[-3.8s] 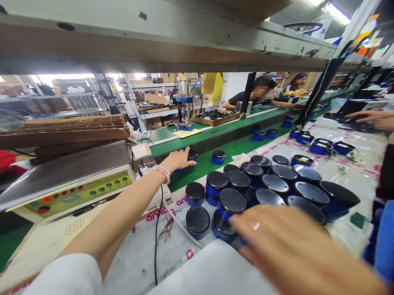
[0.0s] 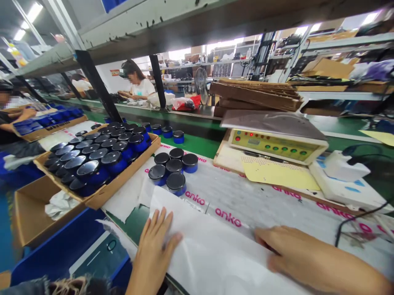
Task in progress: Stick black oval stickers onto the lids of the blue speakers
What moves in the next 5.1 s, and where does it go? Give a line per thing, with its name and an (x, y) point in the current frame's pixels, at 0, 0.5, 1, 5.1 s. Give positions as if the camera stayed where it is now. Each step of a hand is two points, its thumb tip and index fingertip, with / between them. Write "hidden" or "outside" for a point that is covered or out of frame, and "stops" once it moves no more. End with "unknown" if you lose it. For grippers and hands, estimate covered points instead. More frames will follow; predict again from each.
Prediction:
left hand: (175, 232)/(172, 214) (209, 231)/(192, 199) unknown
right hand: (275, 254)/(261, 247) (206, 197)/(192, 192) (202, 234)/(207, 186) unknown

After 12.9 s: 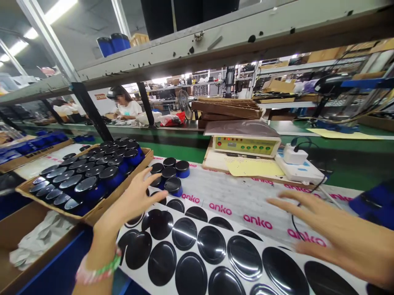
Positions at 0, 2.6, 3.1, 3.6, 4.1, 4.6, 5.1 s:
sheet of black oval stickers: (212, 256) (212, 256) (212, 256) (233, 280) (264, 281) stops
right hand: (266, 230)/(247, 198) outside unknown

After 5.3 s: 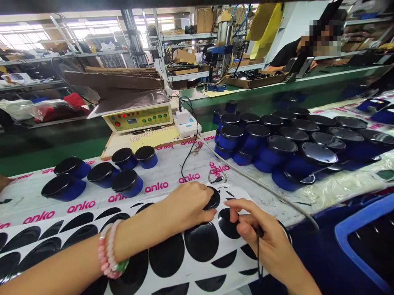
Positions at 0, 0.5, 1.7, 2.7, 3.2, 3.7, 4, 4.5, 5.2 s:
black sticker ring scraps: (259, 250) (241, 244) (186, 223) (196, 248) (193, 261) (180, 204) (162, 211) (175, 245) (134, 230)
left hand: (216, 211)/(212, 201) (212, 196)/(211, 204) (179, 211)/(203, 212) (201, 236)/(200, 235) (199, 227)/(193, 240) (180, 205)/(195, 198) (166, 199)/(169, 201) (178, 235)/(197, 224) (144, 213)/(154, 207)
right hand: (231, 222)/(224, 204) (229, 217)/(221, 210) (231, 220)/(225, 203) (228, 214)/(217, 205) (216, 225)/(209, 208) (215, 223)/(208, 212) (217, 222)/(212, 210) (201, 228)/(196, 215) (193, 231)/(186, 213)

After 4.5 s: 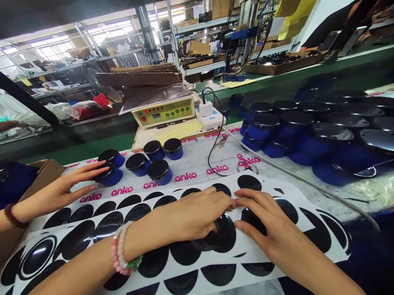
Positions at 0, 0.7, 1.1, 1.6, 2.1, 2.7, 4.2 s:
black sticker ring scraps: (212, 232) (175, 214) (197, 199) (185, 210) (196, 203) (196, 204) (119, 273)
left hand: (214, 223)/(234, 214) (181, 200)/(192, 194) (192, 191)/(208, 195) (184, 199)/(191, 205) (191, 193)/(209, 194) (195, 194)/(208, 199) (149, 232)/(131, 240)
right hand: (237, 219)/(231, 206) (230, 220)/(221, 203) (217, 222)/(214, 199) (216, 221)/(214, 200) (218, 221)/(213, 203) (219, 221)/(212, 202) (212, 228)/(201, 211)

